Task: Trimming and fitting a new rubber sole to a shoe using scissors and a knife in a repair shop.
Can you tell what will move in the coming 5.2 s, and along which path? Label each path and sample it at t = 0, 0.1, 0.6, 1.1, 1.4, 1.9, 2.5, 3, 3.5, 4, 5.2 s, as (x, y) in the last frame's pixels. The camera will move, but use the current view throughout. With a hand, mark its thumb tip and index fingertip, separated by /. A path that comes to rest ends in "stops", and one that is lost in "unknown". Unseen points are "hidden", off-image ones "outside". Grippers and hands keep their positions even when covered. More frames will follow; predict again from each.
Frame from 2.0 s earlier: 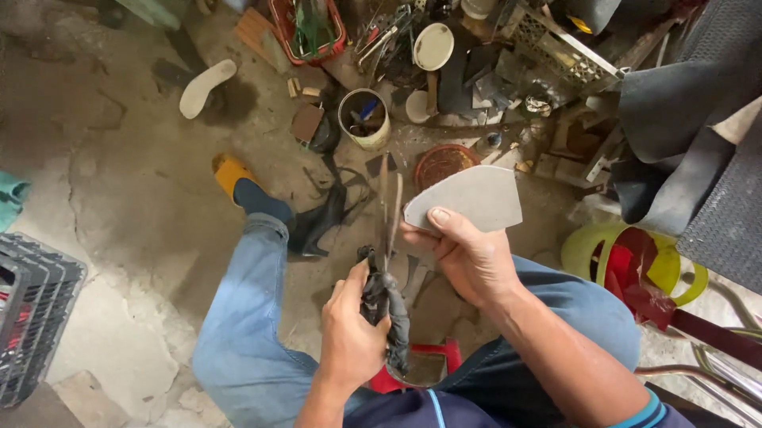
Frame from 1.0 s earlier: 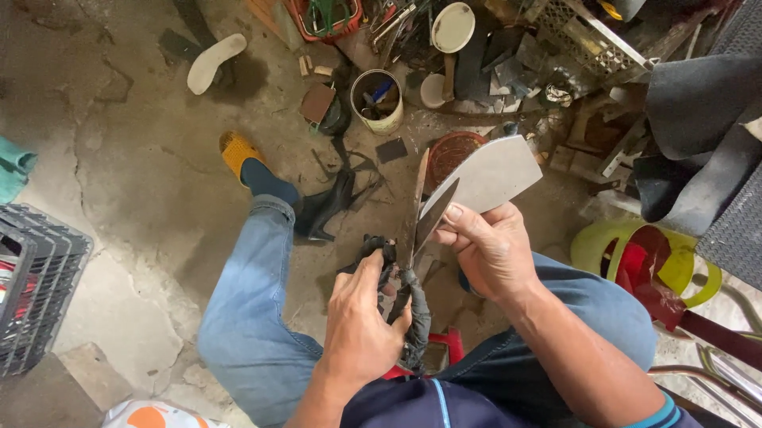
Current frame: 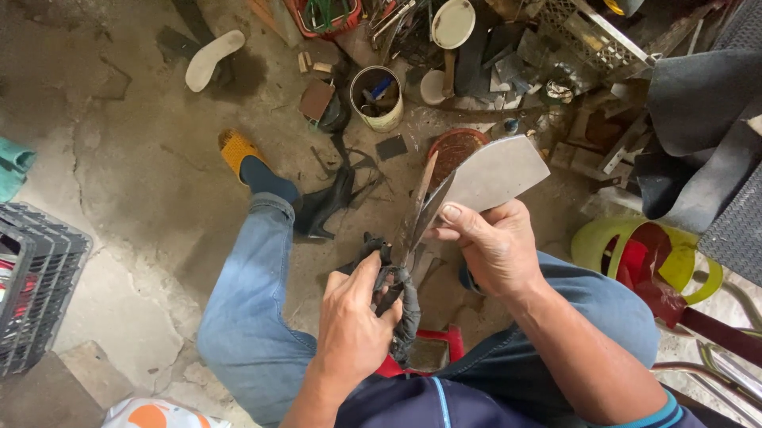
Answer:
large scissors with black wrapped handles: (406, 258) (405, 258) (407, 263) (405, 260) (401, 261) (402, 260) (393, 266) (392, 266) (392, 266) (395, 265) (403, 266)
grey rubber half-sole piece: (491, 178) (490, 179) (489, 178) (487, 179) (489, 180) (478, 188) (466, 192) (458, 201) (459, 201) (453, 206) (460, 203)
left hand: (396, 300)/(383, 255) (395, 301)/(383, 256) (399, 306)/(385, 254) (397, 300)/(382, 256) (394, 300)/(379, 262) (395, 302)/(377, 260) (389, 304)/(377, 270) (389, 305)/(371, 265) (389, 303)/(375, 269) (392, 301)/(374, 266) (398, 306)/(381, 265)
right hand: (445, 209)/(436, 208) (445, 211)/(434, 204) (448, 213)/(438, 204) (443, 212)/(437, 218) (444, 211)/(437, 206) (434, 221)/(430, 230) (452, 204)/(450, 195) (443, 213)/(443, 208) (447, 212)/(445, 209) (439, 220)/(437, 216) (446, 212)/(451, 218)

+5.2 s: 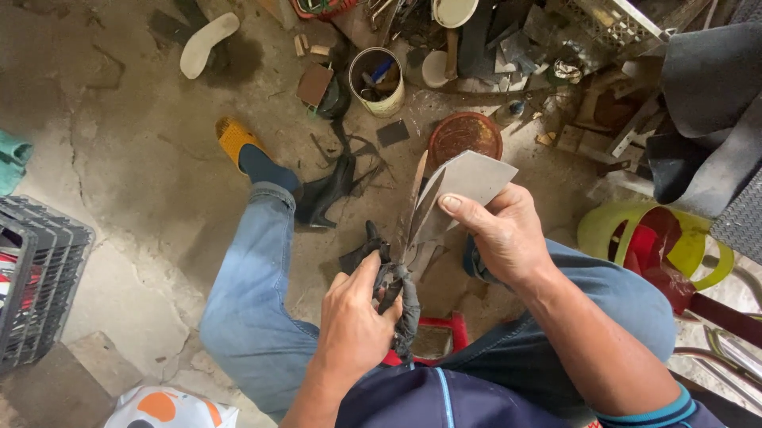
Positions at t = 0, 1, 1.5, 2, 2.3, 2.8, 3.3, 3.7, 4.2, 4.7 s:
large scissors with black wrapped handles: (402, 257) (399, 214) (462, 158) (459, 152) stops
grey rubber half-sole piece: (462, 191) (579, 127) (515, 146) (449, 165) (429, 178) (370, 251) (395, 303) (408, 303) (407, 310) (382, 275)
black heeled ankle boot: (358, 253) (358, 253) (358, 253) (352, 244) (356, 212) (322, 332) (373, 400) outside outside outside
left hand: (398, 297)/(381, 255) (393, 237)/(384, 243) (459, 182)/(448, 171) (387, 253)/(358, 241) (377, 223)/(377, 220) (323, 275)/(325, 218) (357, 330)/(353, 246) (371, 334)/(371, 249) (368, 344)/(378, 251) (339, 262)/(371, 229)
right hand: (447, 201)/(452, 207) (594, 124)/(583, 133) (534, 150)/(522, 146) (467, 163)/(458, 154) (433, 195)/(428, 176) (386, 324)/(367, 266) (390, 369)/(407, 288) (393, 365)/(416, 286) (392, 370)/(416, 295) (401, 326)/(375, 239)

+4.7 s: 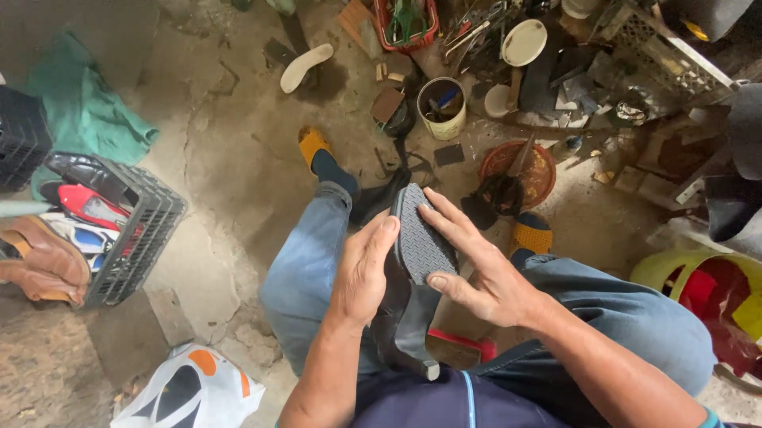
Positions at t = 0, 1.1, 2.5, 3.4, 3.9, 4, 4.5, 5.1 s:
grey rubber half-sole piece: (424, 238) (433, 266) (435, 256) (395, 247) (397, 237) (397, 238) (397, 250) (403, 217)
black heeled ankle boot: (402, 300) (423, 280) (433, 264) (447, 254) (459, 247) (461, 247) (443, 235) (452, 236)
left hand: (392, 219)/(421, 205) (406, 268)/(420, 218) (428, 249)/(432, 217) (360, 231)/(371, 202) (363, 219)/(383, 198) (365, 218)/(386, 199) (368, 245)/(372, 209) (432, 248)/(401, 187)
right hand: (434, 279)/(423, 208) (419, 313)/(447, 255) (422, 302)/(437, 229) (429, 307)/(453, 243) (431, 279)/(449, 236) (431, 278)/(449, 237) (431, 278)/(447, 240) (443, 241)/(452, 203)

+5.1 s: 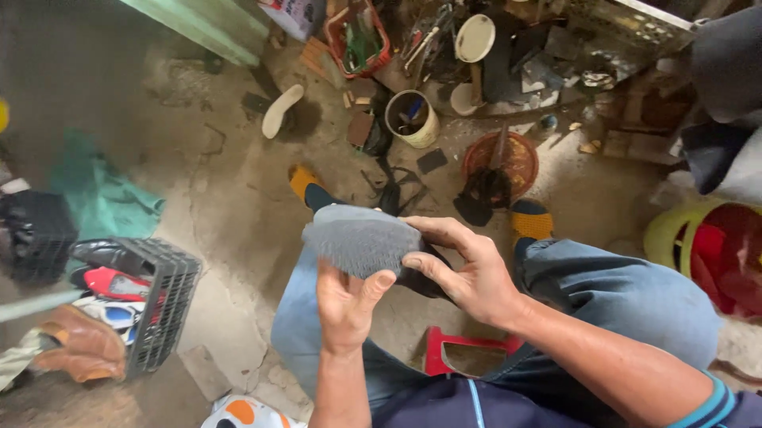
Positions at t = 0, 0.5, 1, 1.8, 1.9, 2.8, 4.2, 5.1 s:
large scissors with black wrapped handles: (494, 169) (494, 169) (494, 169) (474, 161) (466, 173) (355, 299) (340, 335) (365, 300)
grey rubber half-sole piece: (363, 246) (466, 156) (462, 182) hidden hidden (436, 164) (440, 176) (424, 180)
left hand: (397, 270)/(356, 219) (423, 251)/(402, 238) (465, 214)/(454, 200) (504, 182)/(498, 189) (494, 189)/(492, 190) (399, 287)/(388, 273) (397, 303)/(388, 295) (397, 272)/(408, 263)
right hand: (407, 261)/(408, 223) (510, 155)/(510, 151) (496, 158)/(498, 152) unknown

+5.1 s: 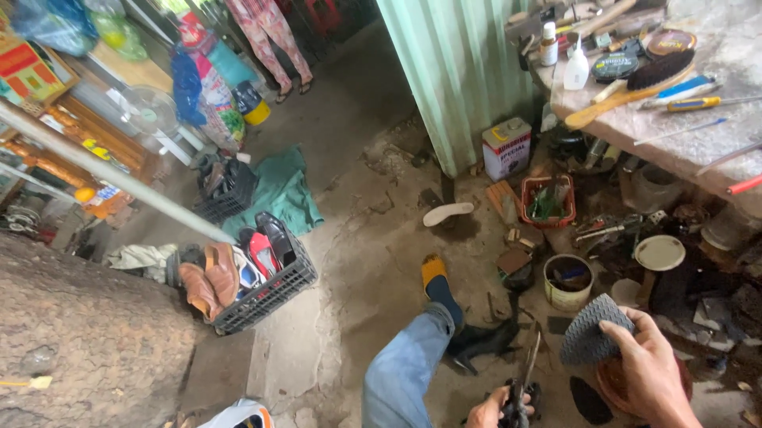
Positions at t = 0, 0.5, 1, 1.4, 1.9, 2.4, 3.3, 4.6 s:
large scissors with black wrapped handles: (523, 388) (508, 379) (337, 276) (518, 407) (504, 382) (518, 390) (522, 392) (545, 393)
grey rubber half-sole piece: (593, 332) (592, 333) (597, 326) (596, 336) (592, 335) (586, 336) (595, 332) (607, 343)
left hand: (515, 397)/(526, 397) (498, 385)/(520, 398) (381, 301)/(376, 281) (515, 426)/outside (504, 406)/(516, 406) (509, 401)/(526, 413) (513, 401)/(535, 416) outside/(530, 378)
right hand: (605, 322)/(608, 312) (605, 320)/(608, 311) (607, 322)/(613, 305) (600, 327)/(609, 306) (596, 325)/(603, 304) (591, 328)/(596, 302) (600, 326)/(612, 302) (609, 340)/(623, 324)

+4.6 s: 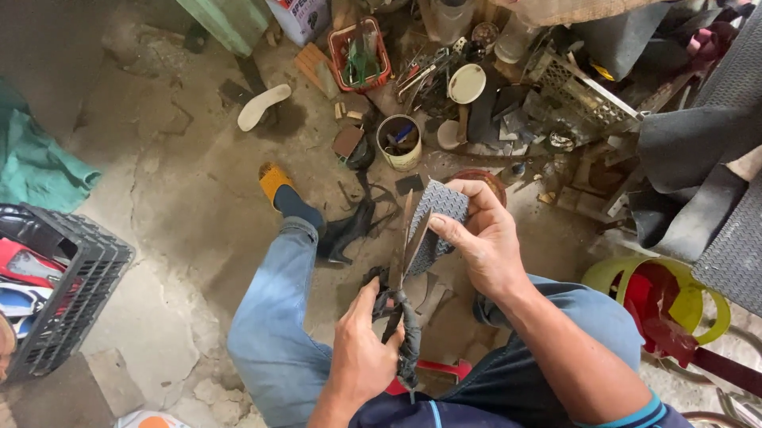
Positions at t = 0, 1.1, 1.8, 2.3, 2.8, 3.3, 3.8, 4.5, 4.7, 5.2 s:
grey rubber half-sole piece: (433, 224) (434, 239) (435, 241) (436, 241) (433, 242) (433, 242) (434, 236) (431, 243) stops
right hand: (434, 221)/(444, 195) (432, 235)/(444, 213) (431, 238)/(443, 216) (432, 237)/(444, 215) (431, 240)/(442, 217) (429, 238)/(440, 217) (438, 222)/(443, 212) (432, 232)/(437, 218) stops

